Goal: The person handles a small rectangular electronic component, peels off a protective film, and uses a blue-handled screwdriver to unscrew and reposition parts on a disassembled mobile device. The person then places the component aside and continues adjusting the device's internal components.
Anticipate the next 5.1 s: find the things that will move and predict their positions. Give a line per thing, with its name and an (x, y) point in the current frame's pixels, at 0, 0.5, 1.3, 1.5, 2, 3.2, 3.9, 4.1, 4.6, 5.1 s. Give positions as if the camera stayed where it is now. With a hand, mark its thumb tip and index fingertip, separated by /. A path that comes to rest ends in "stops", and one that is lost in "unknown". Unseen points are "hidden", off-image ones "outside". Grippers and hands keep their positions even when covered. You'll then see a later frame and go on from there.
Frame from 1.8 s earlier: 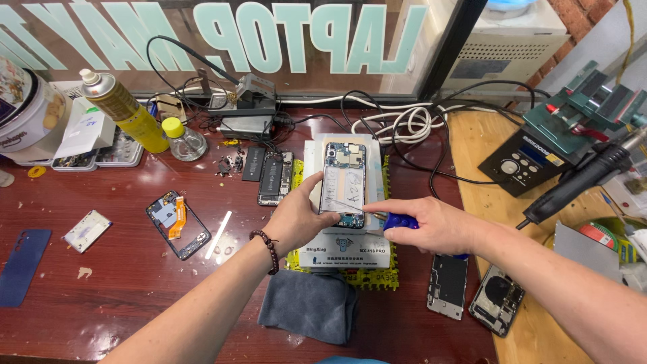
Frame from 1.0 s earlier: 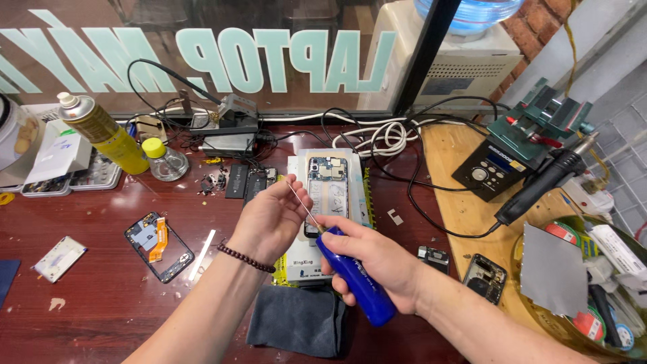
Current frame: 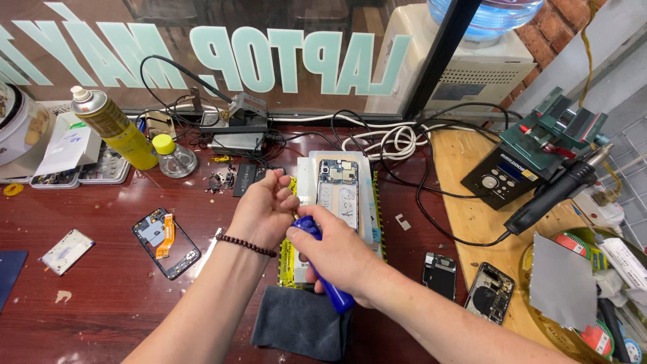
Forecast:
opened smartphone chassis with exposed circuit board: (338, 195) (338, 195) (338, 195) (338, 195) (338, 195) (338, 195) (338, 195) (338, 195) (336, 198) (320, 177)
blue-handled screwdriver tool: (319, 257) (320, 260) (317, 264) (304, 260) (310, 252) (369, 266) (399, 250) (391, 246) (377, 239) (397, 238)
left hand: (272, 167)/(280, 174) (270, 175)/(277, 178) (274, 183)/(277, 188) (265, 181)/(269, 187) (265, 182)/(273, 185) (239, 174)/(244, 168) (251, 207)/(242, 199) (297, 194)/(293, 189) (313, 200)/(307, 201) (305, 192)/(310, 189)
right hand: (291, 233)/(291, 220) (292, 242)/(296, 221) (290, 247)/(292, 225) (281, 244)/(284, 225) (283, 234)/(286, 218) (338, 245)/(333, 222) (371, 236)/(382, 212) (365, 236)/(381, 209) (357, 235)/(365, 209) (378, 223)/(388, 204)

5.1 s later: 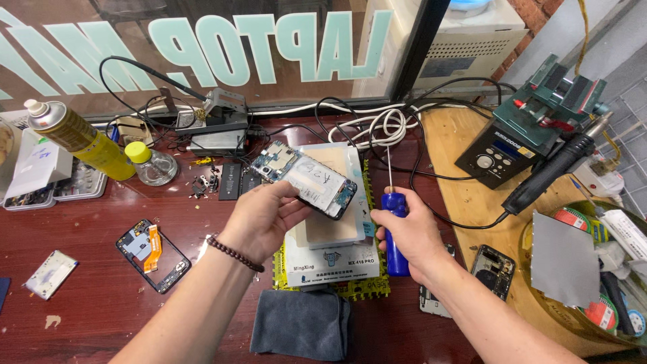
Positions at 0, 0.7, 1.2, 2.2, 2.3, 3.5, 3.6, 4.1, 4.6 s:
opened smartphone chassis with exposed circuit board: (303, 179) (330, 183) (326, 182) (332, 181) (331, 180) (331, 181) (335, 179) (326, 183) (322, 185)
blue-handled screwdriver tool: (394, 226) (390, 182) (375, 235) (384, 232) (384, 233) (379, 235) (380, 235) (383, 233) (388, 238)
left hand: (295, 188)/(300, 184) (332, 203)/(309, 177) (326, 208)/(300, 165) (335, 208)/(306, 170) (335, 207)/(305, 170) (321, 176)/(319, 175) (320, 175)/(318, 172) (312, 167)/(307, 169) (276, 188)/(271, 156)
right hand: (373, 213)/(382, 192) (367, 176)/(376, 154) (347, 218)/(342, 194) (355, 221)/(347, 196) (356, 222)/(348, 195) (356, 221)/(352, 194) (357, 221)/(353, 193) (358, 217)/(358, 191) (365, 218)/(365, 191)

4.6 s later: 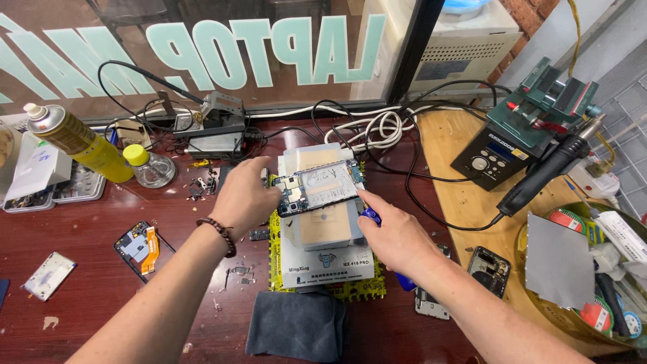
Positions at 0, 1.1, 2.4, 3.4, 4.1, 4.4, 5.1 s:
left hand: (274, 190)/(268, 159) (325, 214)/(307, 174) (323, 212)/(306, 171) (325, 212)/(301, 174) stops
right hand: (361, 220)/(362, 193) (366, 215)/(361, 188) (364, 223)/(352, 194) (359, 214)/(349, 186) stops

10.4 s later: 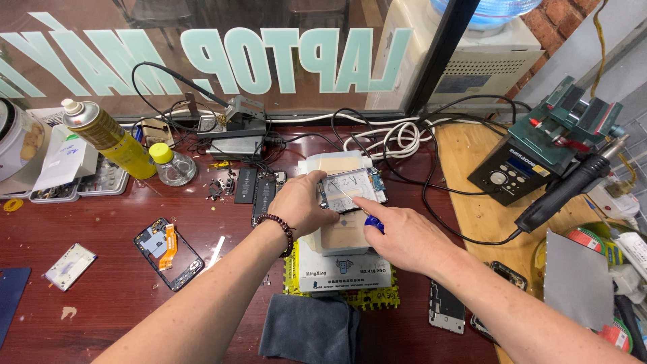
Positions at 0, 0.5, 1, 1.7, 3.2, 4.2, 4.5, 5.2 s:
blue-handled screwdriver tool: (386, 235) (391, 231) (406, 240) (429, 254) (422, 246) (364, 265) (356, 269) (307, 286)
thin flat metal pry blade: (215, 254) (215, 254) (215, 254) (215, 254) (215, 254) (215, 254) (215, 254) (235, 246)
left hand: (336, 219)/(321, 175) (337, 221)/(322, 175) (338, 221)/(323, 174) (339, 221)/(322, 174) (334, 220)/(303, 170) (313, 187)/(321, 190) (305, 179)/(316, 181) (216, 211)/(224, 207)
right hand: (370, 227)/(356, 194) (375, 226)/(363, 195) (388, 228)/(382, 193) (407, 245)/(397, 208) (398, 244)/(376, 210) (342, 226)/(326, 219) (337, 227)/(319, 224) (275, 267)/(276, 250)

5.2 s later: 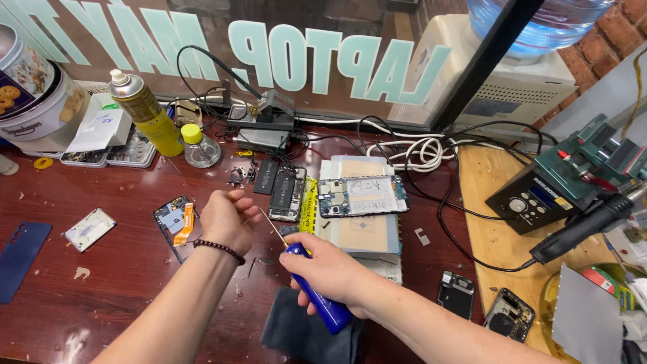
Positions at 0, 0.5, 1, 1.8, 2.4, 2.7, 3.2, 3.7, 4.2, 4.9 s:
opened smartphone chassis with exposed circuit board: (362, 196) (362, 196) (362, 196) (361, 199) (352, 192) (352, 208) (355, 203) (355, 196) (355, 196) (355, 203)
blue-handled screwdriver tool: (314, 284) (260, 261) (254, 257) (262, 234) stops
thin flat metal pry blade: (245, 239) (253, 236) (284, 223) (390, 179) (423, 211) (407, 236) (410, 214) (382, 203) (380, 197) (376, 211)
left hand: (230, 199)/(238, 197) (251, 246)/(247, 240) (246, 241)/(243, 232) (329, 205)/(325, 206) (299, 184)/(310, 188) (321, 157)/(328, 166) (336, 181)/(323, 157) (367, 197)/(371, 199) (365, 191)/(369, 201) (343, 213)/(323, 179)
right hand: (284, 262)/(285, 245) (257, 260)/(274, 254) (256, 257)/(277, 244) (421, 152)/(411, 157) (399, 199)/(400, 191) (386, 243)/(383, 246) (403, 228)/(396, 217) (380, 216)/(377, 204) stops

